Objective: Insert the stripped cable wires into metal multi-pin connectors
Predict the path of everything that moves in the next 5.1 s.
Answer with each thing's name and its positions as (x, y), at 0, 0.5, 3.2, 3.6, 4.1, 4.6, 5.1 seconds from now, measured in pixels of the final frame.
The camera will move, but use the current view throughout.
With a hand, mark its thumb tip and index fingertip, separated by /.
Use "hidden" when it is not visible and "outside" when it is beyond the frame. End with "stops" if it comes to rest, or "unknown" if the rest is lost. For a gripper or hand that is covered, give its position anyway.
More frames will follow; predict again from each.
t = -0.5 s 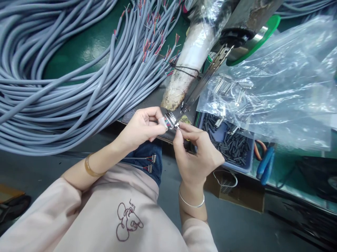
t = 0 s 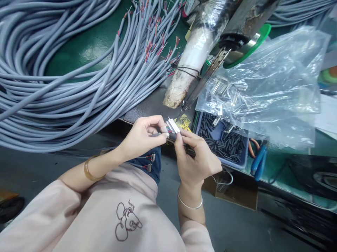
metal multi-pin connector: (173, 127) (170, 124) (158, 157) stops
gray cable with stripped wires: (158, 133) (156, 127) (142, 159) stops
gray cable with stripped wires: hidden hidden (116, 101) (97, 88) (147, 139) (146, 137) (149, 140)
metal multi-pin connector: hidden hidden hidden (221, 124) (226, 124) (230, 127) (235, 130)
left hand: (168, 139)/(163, 136) (167, 133)/(160, 132) (115, 111)/(121, 97) (110, 121)/(109, 92) (165, 149)/(162, 139) (159, 144)/(150, 142) (160, 144)/(158, 142)
right hand: (177, 133)/(175, 139) (213, 152)/(225, 147) (213, 119)/(213, 122) (222, 128)/(224, 130) (226, 129)/(233, 135) unknown

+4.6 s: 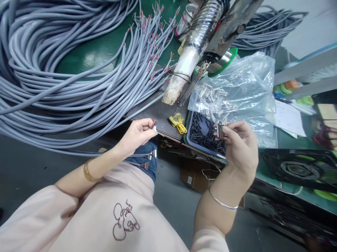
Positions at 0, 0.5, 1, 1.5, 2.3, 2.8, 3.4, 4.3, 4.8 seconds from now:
gray cable with stripped wires: (148, 128) (152, 131) (170, 142) (157, 128) (161, 132) (163, 135) (161, 136) (161, 136) (158, 130)
metal multi-pin connector: (216, 123) (220, 125) (212, 123) (220, 138) (185, 133) (190, 130) (176, 128) (176, 129) (183, 131)
left hand: (160, 134)/(152, 133) (161, 134)/(159, 133) (180, 146)/(178, 146) (168, 132)/(162, 128) (168, 137)/(165, 131) (170, 142)/(167, 135) (169, 143)/(166, 137) (172, 142)/(170, 135) (170, 134)/(162, 132)

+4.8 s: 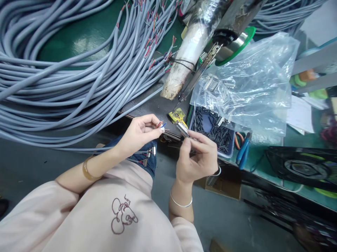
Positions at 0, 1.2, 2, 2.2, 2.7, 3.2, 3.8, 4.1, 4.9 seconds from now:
gray cable with stripped wires: (154, 128) (157, 116) (157, 115) (156, 115) (155, 118) (155, 119) (155, 123) stops
metal multi-pin connector: (182, 130) (175, 117) (174, 116) (173, 117) (173, 115) (172, 117) (171, 119) (170, 117) (173, 120)
left hand: (168, 133)/(159, 130) (170, 119)/(162, 117) (169, 117)/(162, 116) (169, 118)/(161, 117) (168, 118)/(162, 119) (167, 120)/(162, 119) (170, 128)/(162, 124) (169, 123)/(159, 120) (171, 124)/(164, 122)
right hand: (185, 138)/(185, 140) (174, 127)/(176, 130) (174, 126)/(175, 130) (174, 127)/(175, 131) (174, 124)/(174, 128) (171, 126)/(172, 129) (175, 128)/(177, 129) (173, 127)/(173, 131) (180, 125)/(181, 127)

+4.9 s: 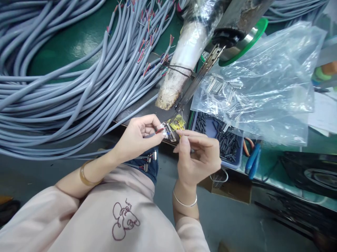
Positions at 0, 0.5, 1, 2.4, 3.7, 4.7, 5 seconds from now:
gray cable with stripped wires: (152, 134) (150, 136) (151, 129) (150, 128) (149, 147) (149, 140) (148, 145)
metal multi-pin connector: (170, 132) (168, 132) (170, 123) (170, 121) (164, 145) (165, 144) (164, 141)
left hand: (168, 137)/(159, 134) (165, 139)/(156, 135) (165, 130)/(156, 128) (166, 128)/(157, 126) (164, 154)/(161, 148) (161, 146)/(158, 143) (157, 150)/(157, 148)
right hand: (178, 137)/(179, 140) (170, 141)/(172, 145) (171, 133)/(172, 139) (170, 130)/(172, 134) (168, 145)/(163, 141) (172, 144)/(167, 138) (165, 147)/(162, 145)

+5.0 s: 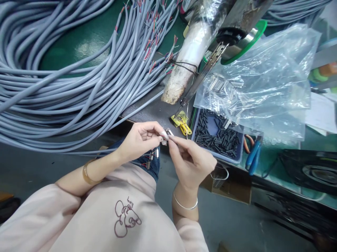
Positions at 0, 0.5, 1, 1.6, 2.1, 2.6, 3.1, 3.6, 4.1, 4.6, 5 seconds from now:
gray cable with stripped wires: (154, 137) (148, 140) (152, 135) (152, 138) (151, 141) (153, 138) (151, 135) (154, 137) (154, 125) (156, 121) (157, 121)
metal multi-pin connector: (169, 134) (166, 145) (170, 138) (166, 134) (166, 135) (166, 136) (168, 137) (169, 134) (168, 118) (171, 112) (173, 115)
left hand: (163, 142)/(163, 140) (154, 143)/(154, 146) (162, 140)/(158, 137) (167, 143)/(162, 139) (166, 144)/(165, 140) (169, 144)/(162, 140) (171, 144)/(158, 137) (168, 144)/(162, 139) (168, 125)/(160, 125) (169, 119)/(163, 119) (171, 120)/(164, 120)
right hand: (170, 140)/(167, 137) (192, 154)/(206, 145) (181, 143)/(180, 138) (169, 139)/(167, 140) (168, 138)/(167, 141) (168, 140)/(168, 144) (210, 153)/(219, 145) (174, 138)/(176, 141) (173, 133)/(174, 137) (177, 127)/(179, 131) (178, 126)/(178, 131)

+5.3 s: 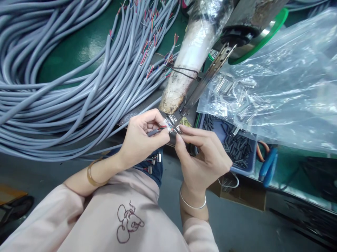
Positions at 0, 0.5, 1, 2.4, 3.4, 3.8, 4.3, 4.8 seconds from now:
gray cable with stripped wires: (154, 132) (154, 134) (151, 138) (154, 132) (157, 146) (154, 169) (154, 170) (147, 160)
metal multi-pin connector: (173, 123) (172, 129) (170, 133) (174, 125) (176, 152) (181, 174) (182, 167) (166, 148)
left hand: (171, 131)/(163, 131) (167, 137)/(161, 135) (169, 140)/(159, 136) (169, 134)/(166, 135) (174, 157)/(162, 151) (176, 182)/(162, 168) (175, 177)/(166, 172) (161, 158)/(155, 151)
right hand: (177, 134)/(177, 139) (184, 141)/(184, 142) (173, 145)/(174, 149) (174, 135)/(176, 142) (203, 166)/(198, 175) (184, 169)/(182, 168) (193, 169)/(189, 173) (212, 180)/(226, 180)

